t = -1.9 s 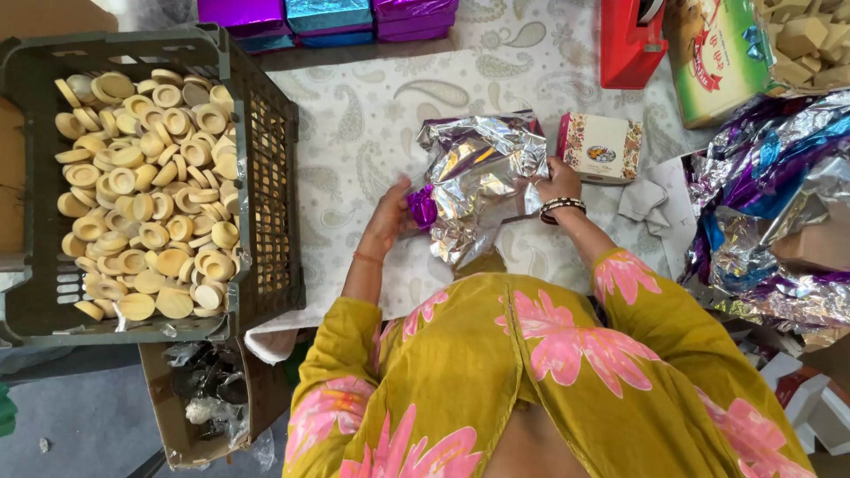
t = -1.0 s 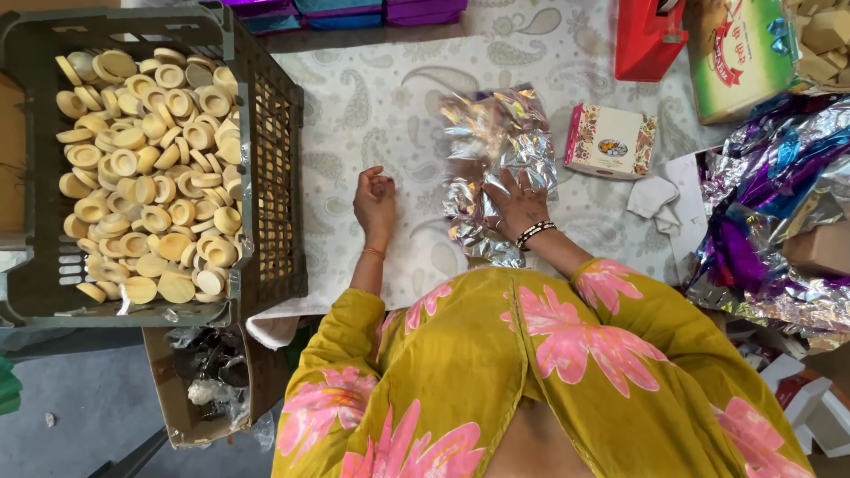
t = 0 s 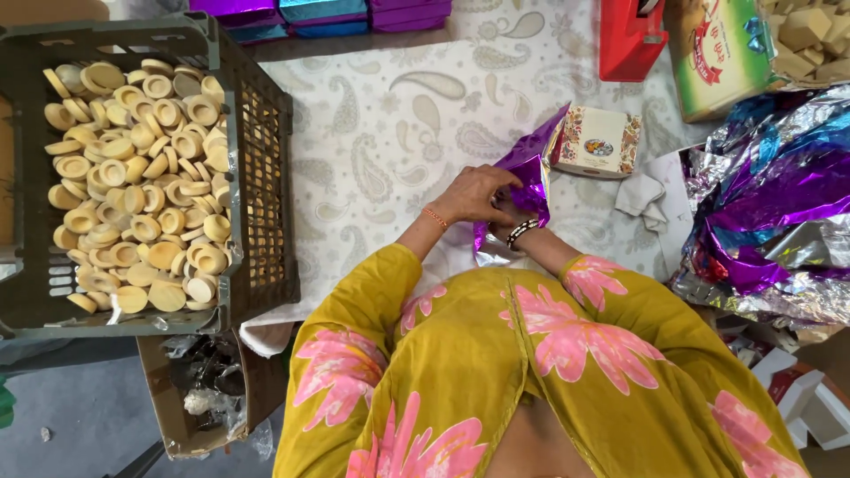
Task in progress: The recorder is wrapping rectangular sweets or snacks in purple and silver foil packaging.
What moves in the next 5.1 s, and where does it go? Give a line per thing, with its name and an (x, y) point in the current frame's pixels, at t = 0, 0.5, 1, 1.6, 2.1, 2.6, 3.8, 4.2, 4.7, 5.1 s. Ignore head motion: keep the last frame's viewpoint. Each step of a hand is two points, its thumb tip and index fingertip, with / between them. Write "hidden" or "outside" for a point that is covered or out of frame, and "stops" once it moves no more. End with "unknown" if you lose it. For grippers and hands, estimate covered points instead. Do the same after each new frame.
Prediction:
purple and silver foil sheet: (526, 175) (494, 188) (482, 187) (484, 186) (478, 170) (479, 168) (473, 168) (474, 167) (479, 178) (477, 179)
small purple foil scrap: hidden hidden hidden hidden hidden hidden (430, 211) (431, 215) (348, 210) (318, 217)
left hand: (509, 213)/(515, 188) (430, 159)/(433, 156) (426, 177)/(410, 156) (476, 195)/(481, 182) (474, 155)/(472, 119) (459, 169)/(473, 139) (439, 213)/(427, 191) (424, 206)/(420, 204) (340, 211)/(338, 208) (315, 222)/(303, 202)
right hand: (482, 212)/(484, 190) (476, 192)/(473, 187) (486, 175)/(488, 177) (486, 182)/(496, 163) (486, 188)/(486, 149) (490, 192)/(490, 148) (478, 191)/(466, 153) (479, 188)/(465, 153) (482, 192)/(483, 151) (480, 187)/(475, 152)

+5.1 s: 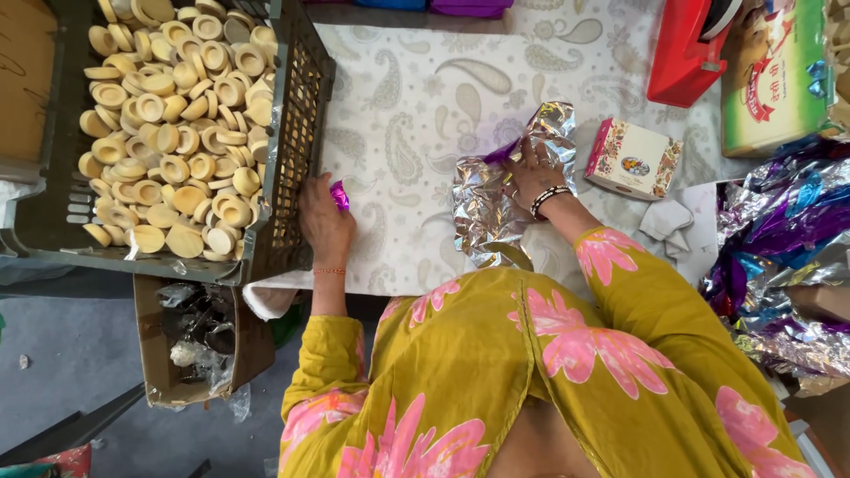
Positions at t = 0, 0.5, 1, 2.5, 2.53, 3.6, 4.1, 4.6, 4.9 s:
small printed sweet box: (634, 159) (634, 159) (634, 159) (613, 172) (614, 173) (545, 116) (512, 144) (509, 158) (511, 155)
left hand: (338, 200)/(329, 178) (501, 191)/(509, 171) (466, 149)/(464, 115) (497, 218)/(497, 155) (497, 217)/(497, 154) (500, 215)/(488, 139) (481, 178)/(462, 131) (486, 171)/(472, 136) (475, 130)/(467, 96)
right hand: (504, 191)/(504, 156) (504, 193)/(495, 152) (507, 193)/(497, 155) (613, 165)/(642, 159) (613, 165)/(642, 160) (548, 143)/(572, 114) (520, 172)/(515, 145) (510, 192)/(502, 173) (510, 197)/(502, 173)

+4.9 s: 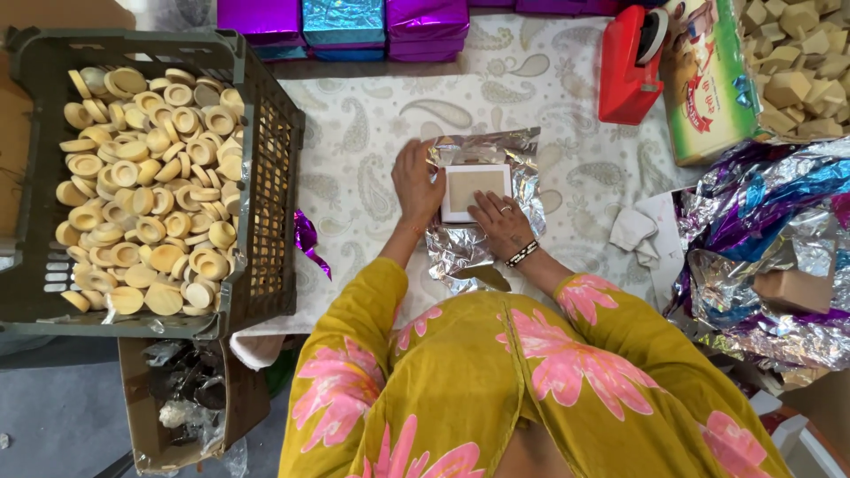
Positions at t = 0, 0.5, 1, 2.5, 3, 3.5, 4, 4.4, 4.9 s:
purple and silver foil sheet: (481, 206) (475, 215) (475, 217) (474, 224) (476, 223) (474, 224) (475, 225) (478, 221) (480, 220)
small printed sweet box: (477, 191) (477, 192) (471, 195) (472, 197) (474, 200) (473, 200) (474, 201) (474, 203) (472, 208)
left hand: (441, 170)/(430, 139) (474, 187)/(478, 161) (464, 269)/(463, 258) (447, 149)/(446, 150) (446, 146)/(445, 148) (463, 162)/(467, 150) (466, 156)/(468, 158) (465, 153)/(467, 154) (467, 180)/(471, 172)
right hand: (482, 229)/(472, 207) (489, 237)/(471, 205) (491, 233)/(469, 210) (470, 235)/(464, 172) (472, 236)/(467, 175) (470, 235)/(466, 175) (471, 235)/(467, 176) (472, 236)/(467, 178) (469, 237)/(471, 190)

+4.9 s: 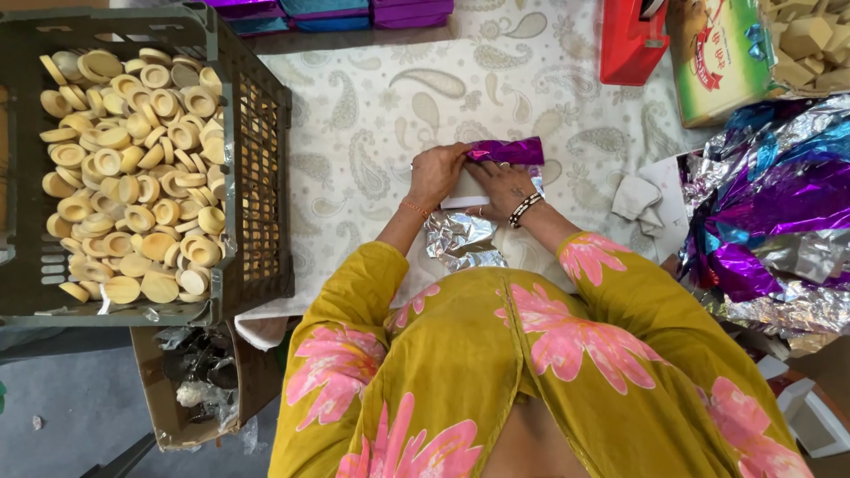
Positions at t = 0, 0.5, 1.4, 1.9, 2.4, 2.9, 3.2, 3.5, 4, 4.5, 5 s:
purple and silver foil sheet: (481, 197) (478, 193) (477, 190) (477, 193) (476, 196) (478, 188) (476, 194) (478, 196) (478, 183) (483, 176) (480, 174)
left hand: (465, 154)/(469, 146) (464, 173)/(467, 165) (474, 213)/(468, 174) (469, 221)/(470, 197) (463, 266)/(464, 250) (445, 181)/(450, 172) (405, 237)/(424, 205) (442, 257)/(457, 240) (448, 194)/(449, 186) (450, 170)/(449, 150) (445, 170)/(447, 155)
right hand: (470, 214)/(470, 164) (468, 216)/(473, 175) (511, 184)/(508, 165) (486, 206)/(484, 179) (488, 203)/(484, 179) (487, 204)/(483, 179) (492, 204)/(482, 179) (495, 203)/(484, 179) (502, 201)/(485, 182) (513, 201)/(498, 193) (475, 204)/(486, 186)

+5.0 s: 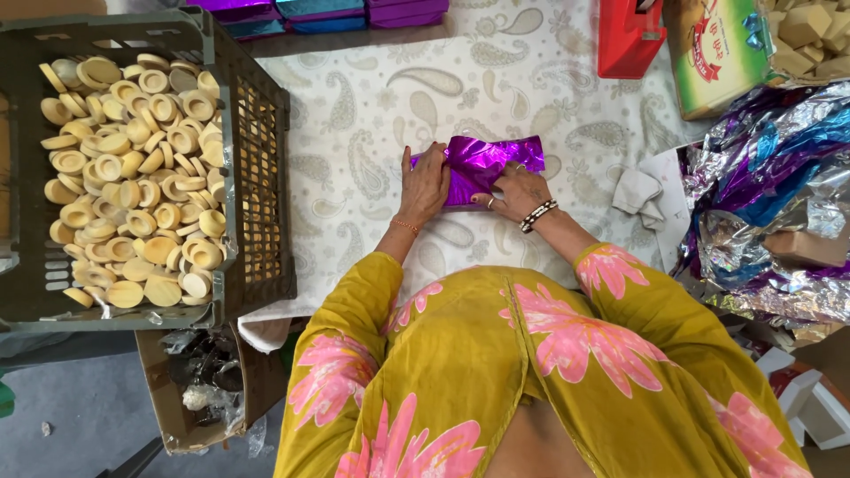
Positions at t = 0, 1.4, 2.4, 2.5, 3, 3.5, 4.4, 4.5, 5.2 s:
left hand: (445, 167)/(446, 152) (466, 166)/(457, 131) (455, 154)/(450, 152) (455, 154)/(450, 152) (455, 155)/(451, 152) stops
right hand: (475, 200)/(486, 182) (478, 182)/(497, 184) (486, 179)/(495, 163) (494, 183)/(497, 171) (504, 176)/(503, 164) (488, 180)/(504, 128) (488, 185)/(483, 164) (483, 186)/(482, 163) (480, 173)/(481, 129)

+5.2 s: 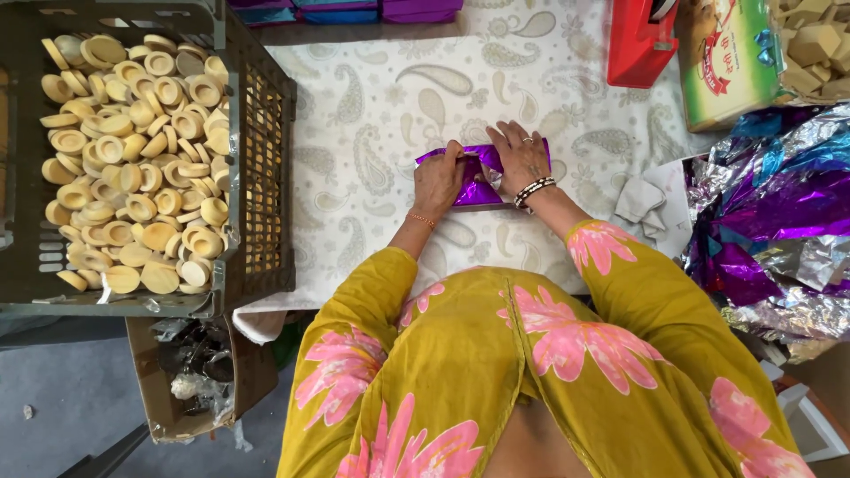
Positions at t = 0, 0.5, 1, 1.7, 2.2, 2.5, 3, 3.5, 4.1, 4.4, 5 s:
left hand: (462, 160)/(457, 152) (465, 159)/(460, 153) (435, 177)/(432, 160) (462, 191)/(453, 153) (456, 153)/(452, 155) (464, 160)/(463, 152) (456, 144)/(452, 147) (456, 145)/(453, 150) (451, 144)/(452, 124) (469, 167)/(454, 116) (468, 165)/(462, 129)
right hand: (487, 173)/(490, 128) (493, 164)/(486, 142) (479, 174)/(490, 142) (482, 173)/(486, 141) (479, 174)/(487, 142) (480, 172)/(488, 142) (484, 170)/(487, 143) (479, 163)/(488, 146) (485, 158)/(495, 153) (485, 159)/(495, 153) (523, 163)/(523, 149)

